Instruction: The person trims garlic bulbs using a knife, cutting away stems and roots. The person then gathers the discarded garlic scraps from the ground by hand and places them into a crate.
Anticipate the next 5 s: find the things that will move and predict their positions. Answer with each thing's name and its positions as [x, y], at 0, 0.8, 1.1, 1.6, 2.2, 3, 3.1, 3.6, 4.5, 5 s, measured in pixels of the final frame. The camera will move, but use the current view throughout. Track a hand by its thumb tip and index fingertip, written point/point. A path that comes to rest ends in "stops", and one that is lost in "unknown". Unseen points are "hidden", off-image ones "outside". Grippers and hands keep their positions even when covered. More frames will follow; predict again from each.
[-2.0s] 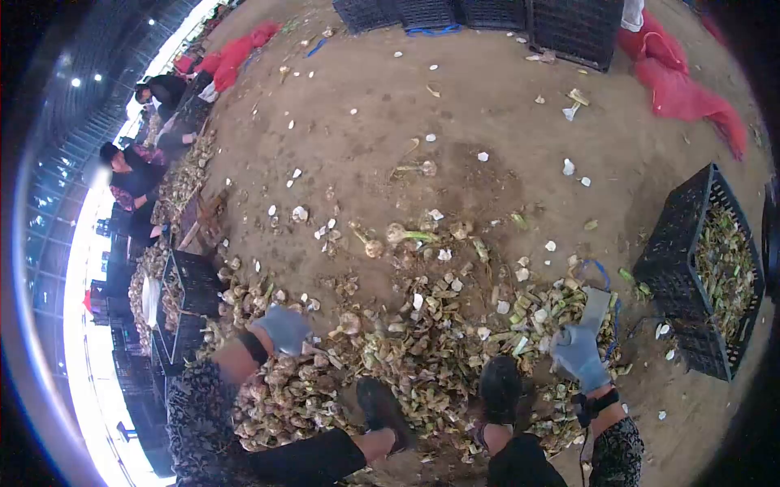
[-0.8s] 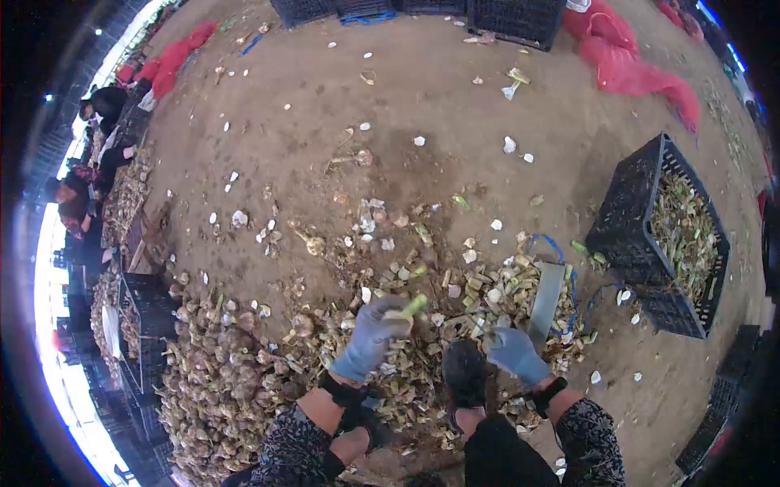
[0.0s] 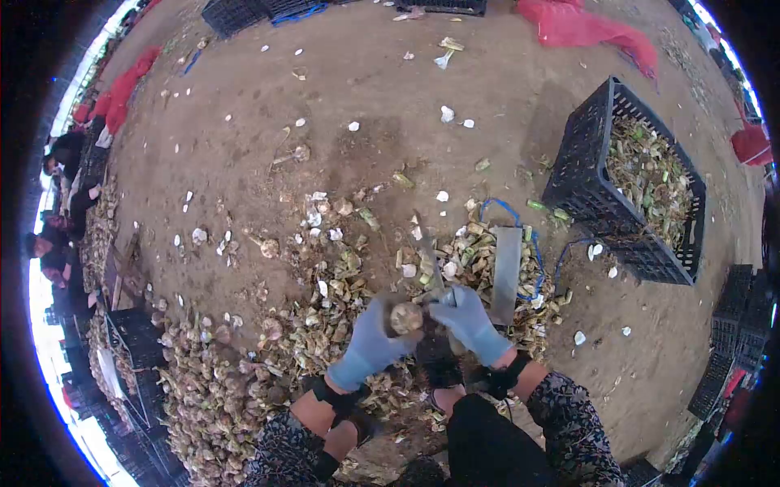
wooden-handled knife: [430, 265] [392, 350] [397, 338] [453, 290] [441, 300] [385, 328] [390, 329] [446, 269] [460, 300] [448, 320]
garlic bulb with green stem: [406, 318] [394, 325] [385, 318] hidden hidden hidden hidden hidden hidden hidden
garlic bulb with short dry stem: [269, 248] [269, 248] [269, 248] [269, 248] [273, 247] [380, 304] [379, 305] [318, 323] hidden hidden
garlic bulb with long dry stem: [301, 152] [301, 152] [301, 152] [301, 152] [301, 152] [301, 152] [301, 152] [301, 152] [301, 152] [286, 197]
left hand: [421, 334]/[402, 301] [403, 334]/[387, 312] [406, 335]/[398, 317] [294, 363]/[287, 338] [284, 257]/[271, 243] [383, 316]/[376, 287] [393, 325]/[385, 296] [345, 331]/[322, 301] [275, 203]/[268, 184] [292, 220]/[288, 201]
right hand: [428, 309]/[432, 302] [427, 359]/[428, 346] [428, 342]/[427, 332] [453, 319]/[460, 311] [434, 313]/[439, 302] [418, 339]/[421, 328] [421, 337]/[425, 326] [467, 299]/[475, 293] [455, 314]/[460, 306] [442, 330]/[449, 317]

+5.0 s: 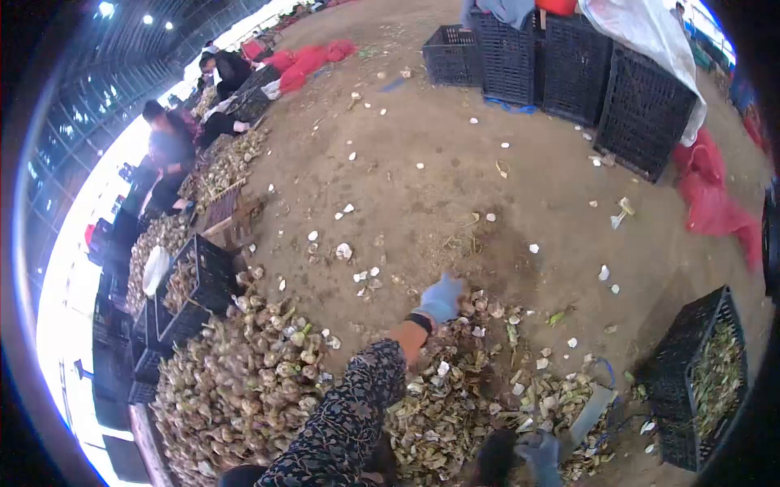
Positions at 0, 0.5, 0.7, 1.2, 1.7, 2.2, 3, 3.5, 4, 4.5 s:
wooden-handled knife: [526, 440] hidden hidden hidden hidden [175, 445] [149, 406] [158, 399] [183, 423] [246, 449]
gray rectangular sharpening stone: [591, 414] [591, 414] [591, 414] [591, 414] [591, 414] [592, 409] [368, 407] [430, 403] [383, 480] [522, 449]
garlic bulb with long dry stem: [459, 280] [385, 334] hidden hidden hidden hidden hidden hidden hidden hidden
left hand: [457, 303]/[461, 285] [382, 342]/[374, 328] [194, 294]/[202, 292] [203, 449]/[204, 434] unknown
right hand: [518, 445]/[529, 438] [500, 459]/[505, 451] [488, 475]/[491, 464] unknown

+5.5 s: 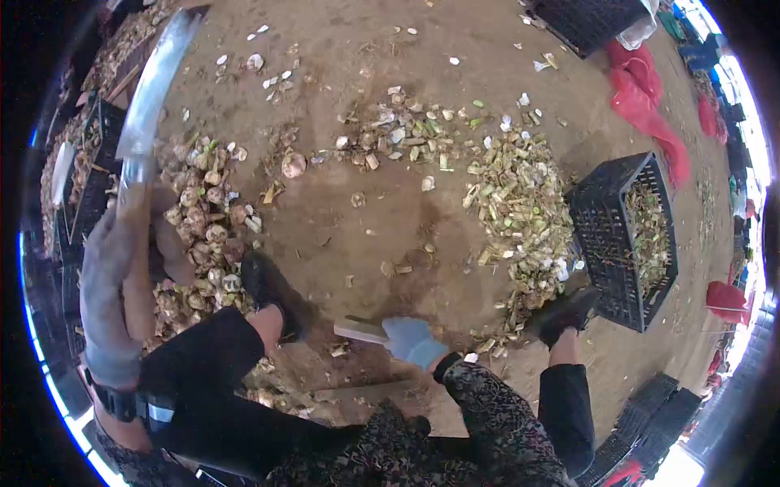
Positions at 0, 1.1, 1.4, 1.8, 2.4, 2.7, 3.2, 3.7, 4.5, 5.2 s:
wooden-handled knife: [138, 167] [86, 263] [88, 232] [170, 330] [116, 287] [71, 306] hidden hidden hidden [229, 127]
gray rectangular sharpening stone: [363, 332] [510, 432] [479, 441] [540, 349] [445, 391] [510, 310] [558, 331] [352, 361] [445, 125] [409, 110]
left hand: [125, 234]/[164, 198] [121, 281]/[119, 216] [94, 258]/[103, 215] [164, 350]/[148, 280] [121, 293]/[145, 268] [107, 305]/[119, 277] [148, 389]/[105, 322] [171, 411]/[79, 341] [86, 202]/[94, 196] [268, 169]/[264, 169]
right hand: [393, 337]/[399, 327] [499, 436]/[496, 438] [476, 427]/[470, 437] [520, 349]/[526, 355] [472, 388]/[475, 383] [524, 316]/[530, 308] [577, 346]/[599, 326] [381, 356]/[380, 344] [446, 153]/[472, 146] [409, 144]/[431, 145]

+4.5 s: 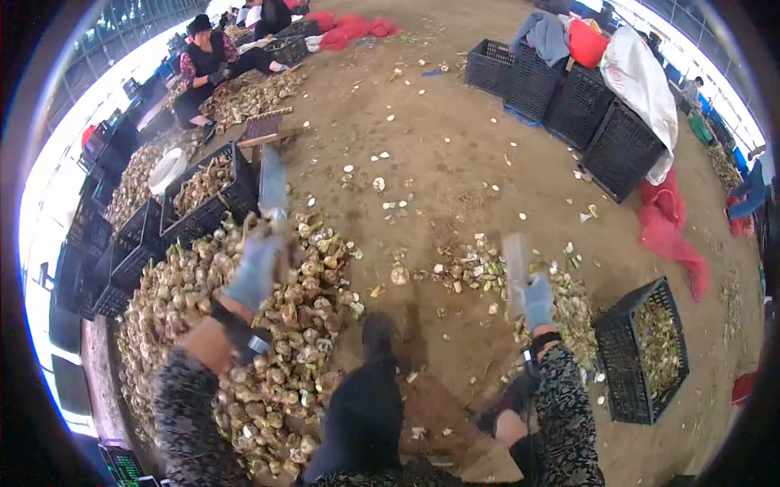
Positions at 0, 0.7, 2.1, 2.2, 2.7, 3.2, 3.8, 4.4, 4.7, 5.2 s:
wooden-handled knife: [274, 205] [373, 250] [374, 256] [369, 252] [414, 176] [540, 230] [511, 266] [526, 282] stops
gray rectangular sharpening stone: [516, 268] [493, 264] [569, 301] [580, 301] [641, 439] [621, 456] [588, 459] [560, 459] stops
handful of garlic scraps: hidden hidden hidden hidden hidden hidden [554, 367] [583, 342] [655, 329] [649, 339]
left hand: [290, 235]/[292, 234] [385, 271]/[380, 270] [376, 275]/[369, 268] [372, 271]/[365, 261] [401, 210]/[401, 208] [517, 253]/[519, 246] [495, 291]/[490, 269] [591, 343]/[582, 325] [667, 337]/[667, 310] [602, 293]/[600, 283]
right hand: [512, 285]/[528, 282] [485, 277]/[499, 279] [571, 306]/[578, 315] [583, 312]/[592, 315] [648, 449]/[656, 441] [618, 470]/[623, 470] [576, 435]/[587, 435] [591, 347]/[597, 346] [671, 344]/[681, 339] [601, 390]/[607, 394]

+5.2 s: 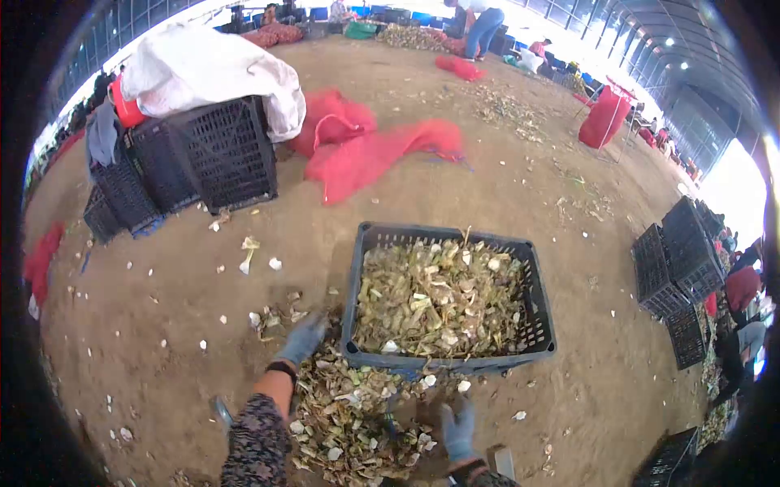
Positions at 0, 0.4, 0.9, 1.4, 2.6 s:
blue plastic strap: [390, 420] [395, 383] [480, 242] [520, 282] hidden
handful of garlic scraps: [360, 420] [360, 381] [499, 301] [468, 295] hidden
handful of garlic scraps: hidden hidden hidden [373, 454] [445, 281]
left hand: [323, 328]/[314, 316] [356, 404]/[353, 393] [498, 346]/[498, 311] [327, 456]/[310, 445] [328, 380]/[319, 368]
right hand: [445, 406]/[459, 394] [361, 406]/[368, 396] [507, 357]/[521, 330] [408, 450]/[420, 427] [414, 387]/[432, 380]

